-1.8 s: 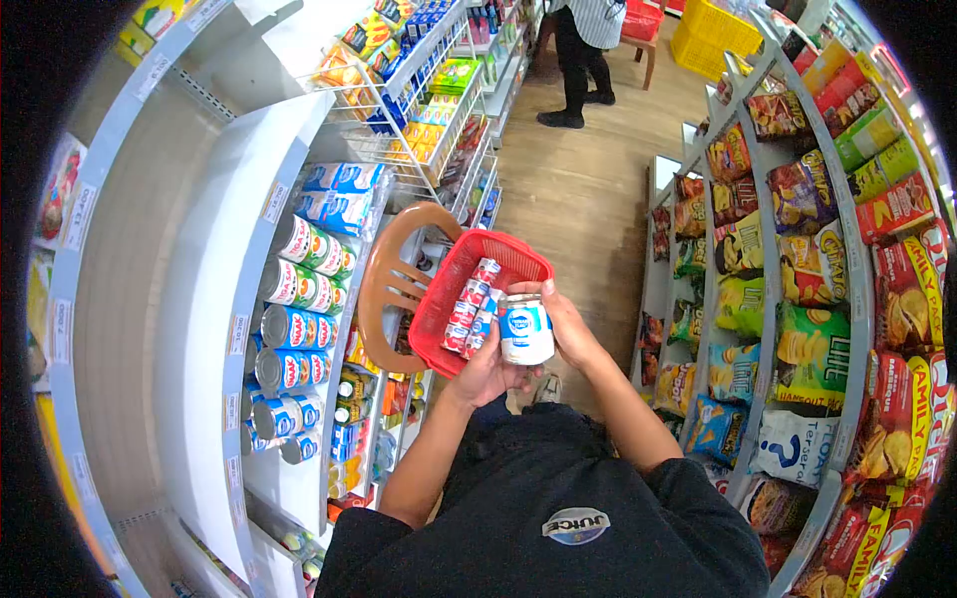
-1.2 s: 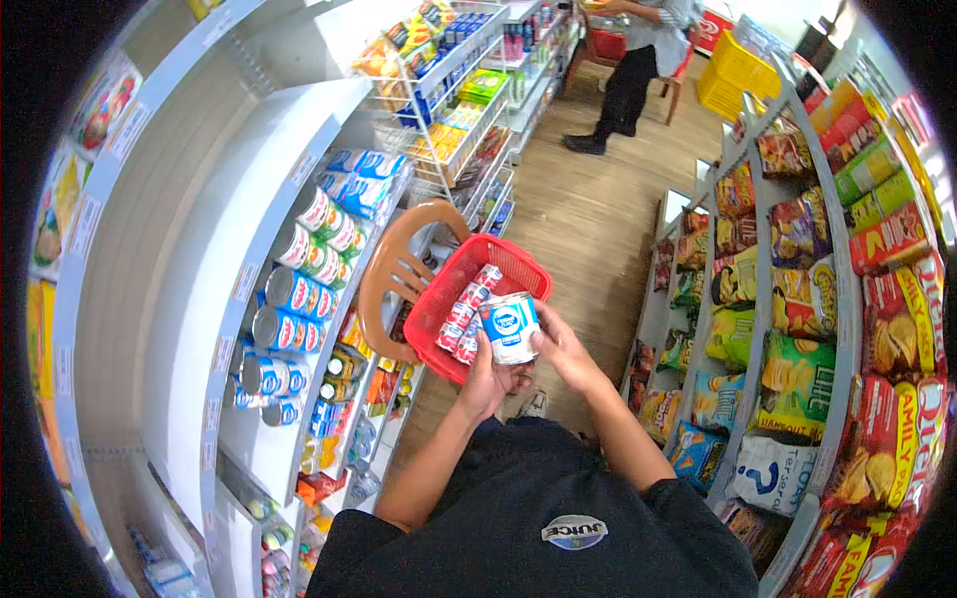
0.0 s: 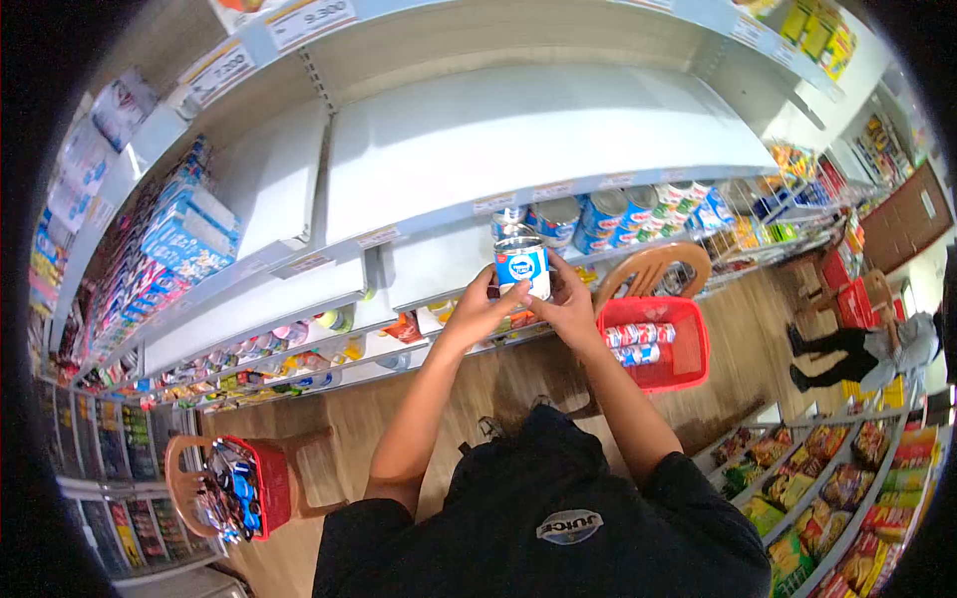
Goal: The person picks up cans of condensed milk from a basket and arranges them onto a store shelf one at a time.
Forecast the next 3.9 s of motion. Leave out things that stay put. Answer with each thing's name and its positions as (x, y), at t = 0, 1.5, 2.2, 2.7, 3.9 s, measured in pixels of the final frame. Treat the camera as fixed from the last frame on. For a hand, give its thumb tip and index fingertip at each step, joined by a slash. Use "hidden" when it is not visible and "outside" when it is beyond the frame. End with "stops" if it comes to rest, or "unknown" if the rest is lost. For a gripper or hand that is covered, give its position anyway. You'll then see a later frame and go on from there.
blue and white condensed milk can: (522, 268) (520, 229) stops
left hand: (525, 281)/(517, 269) (526, 247)/(504, 220) (526, 253)/(498, 219) (513, 384)/(513, 371) (654, 360)/(649, 345)
right hand: (522, 296)/(542, 246) (521, 259)/(540, 238) (519, 258)/(543, 239) (606, 438)/(620, 434) (677, 358)/(675, 361)

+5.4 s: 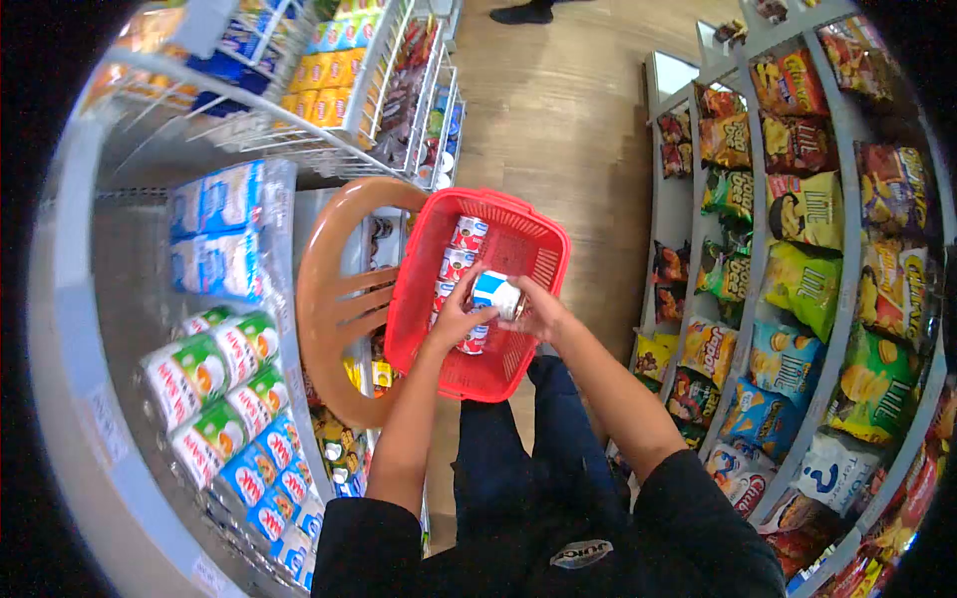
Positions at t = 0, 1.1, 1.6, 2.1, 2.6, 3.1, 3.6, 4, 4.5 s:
blue and white condensed milk can: (498, 295) (563, 532) (449, 595) outside (335, 574) (327, 547) (303, 539) (296, 535) (295, 529)
left hand: (496, 306)/(481, 262) (472, 573)/(511, 479) outside/(388, 587) outside outside (350, 563)/(314, 577) (335, 564)/(303, 573) (331, 565)/(299, 577) (335, 562)/(305, 563)
right hand: (512, 273)/(499, 281) (617, 508)/(540, 543) outside/(438, 576) outside (357, 571)/(319, 560) (349, 553)/(308, 535) (324, 542)/(289, 531) (321, 528)/(287, 521) (319, 533)/(286, 520)

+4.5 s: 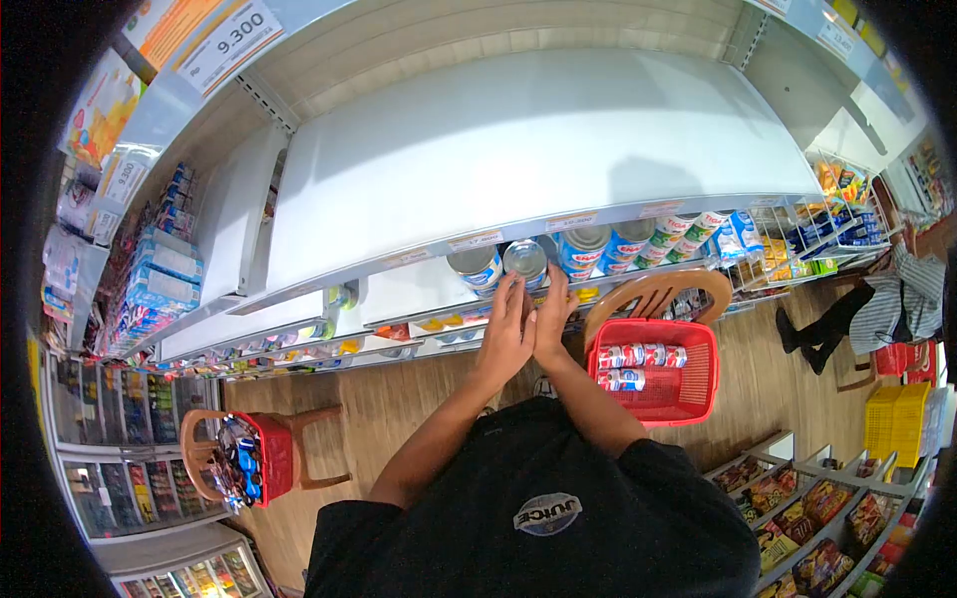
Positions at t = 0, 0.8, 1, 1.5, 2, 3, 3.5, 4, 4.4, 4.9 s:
blue and white condensed milk can: (632, 378) (632, 378) (632, 378) (632, 378) (632, 378) (646, 381) (697, 400) (742, 444) (740, 469) (646, 455)
left hand: (532, 311)/(522, 276) (463, 433)/(463, 426) (479, 442)/(480, 442) (557, 419)/(553, 414) (636, 394)/(649, 376) (641, 382)/(654, 363) (710, 373)/(713, 373) (757, 413)/(769, 406) (757, 433)/(771, 427) (655, 454)/(666, 408)
right hand: (529, 289)/(552, 259) (584, 479)/(596, 480) (576, 518)/(577, 527) (610, 523)/(613, 522) (671, 408)/(680, 397) (643, 388)/(661, 387) (688, 406)/(703, 413) (724, 455)/(749, 457) (715, 485)/(750, 480) (619, 482)/(665, 455)

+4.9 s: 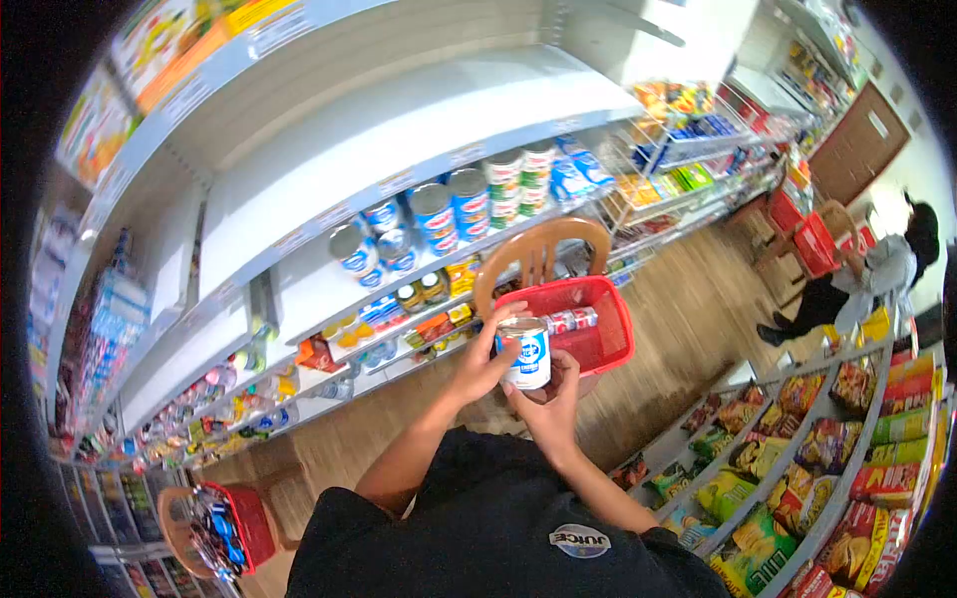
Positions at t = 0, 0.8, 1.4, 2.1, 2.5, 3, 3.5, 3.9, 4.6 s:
blue and white condensed milk can: (525, 353) (386, 248) (396, 230) (386, 233) stops
left hand: (524, 341)/(522, 302) (392, 271)/(386, 215) (397, 245)/(387, 200) (363, 261)/(349, 243) (363, 278)/(336, 264) (374, 266)/(348, 255) stops
right hand: (506, 383)/(546, 350) (390, 268)/(408, 237) (397, 245)/(412, 217) (383, 253)/(407, 220) (382, 252)/(407, 222) (381, 253)/(410, 223) (383, 266)/(413, 234) (387, 263)/(413, 234) (383, 256)/(410, 226)

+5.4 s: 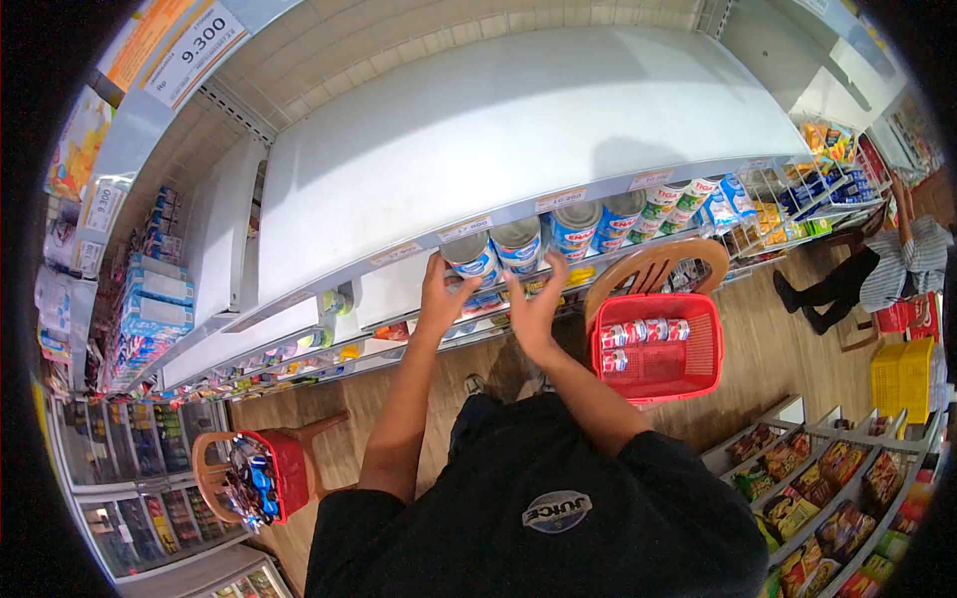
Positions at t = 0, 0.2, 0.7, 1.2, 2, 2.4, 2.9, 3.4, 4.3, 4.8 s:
left hand: (479, 275)/(456, 246) (464, 275)/(451, 246) (432, 263)/(458, 239) (435, 218)/(458, 213) (419, 269)/(423, 254) (440, 353)/(454, 352) (420, 433)/(427, 439) (470, 389)/(471, 397) (627, 351)/(618, 352) (611, 353)/(609, 358)
right hand: (507, 271)/(542, 250) (471, 304)/(500, 273) (486, 301)/(518, 272) (507, 270)/(547, 241) (519, 286)/(550, 259) (548, 338)/(552, 335) (600, 473)/(607, 475) (575, 520)/(573, 521) (670, 381)/(665, 383) (620, 350)/(627, 346)

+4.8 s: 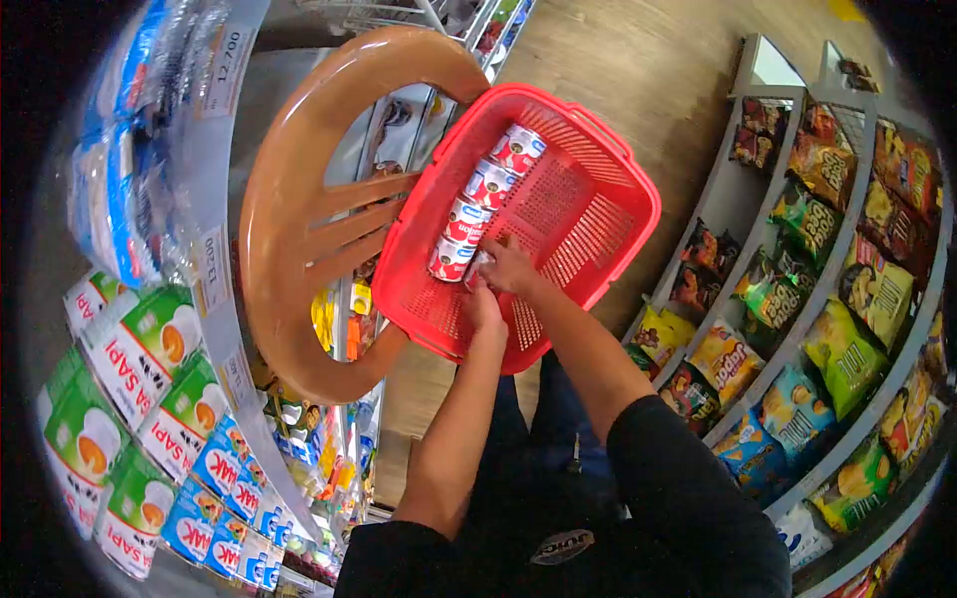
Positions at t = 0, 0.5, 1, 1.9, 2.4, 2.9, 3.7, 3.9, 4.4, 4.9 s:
red and white Carnation milk can: (480, 271) (499, 270) (584, 464) outside outside outside (297, 586) (283, 560) (283, 542) (290, 556)
left hand: (474, 267)/(482, 265) (472, 267)/(477, 261) (500, 445)/(536, 352) outside outside outside (313, 595)/(279, 586) (291, 568)/(265, 557) (287, 547)/(262, 538) (301, 555)/(271, 555)
right hand: (476, 264)/(482, 237) (494, 235)/(505, 235) (653, 421)/(618, 379) outside outside outside (314, 581)/(277, 579) (287, 556)/(259, 556) (282, 540)/(252, 542) (308, 557)/(277, 574)

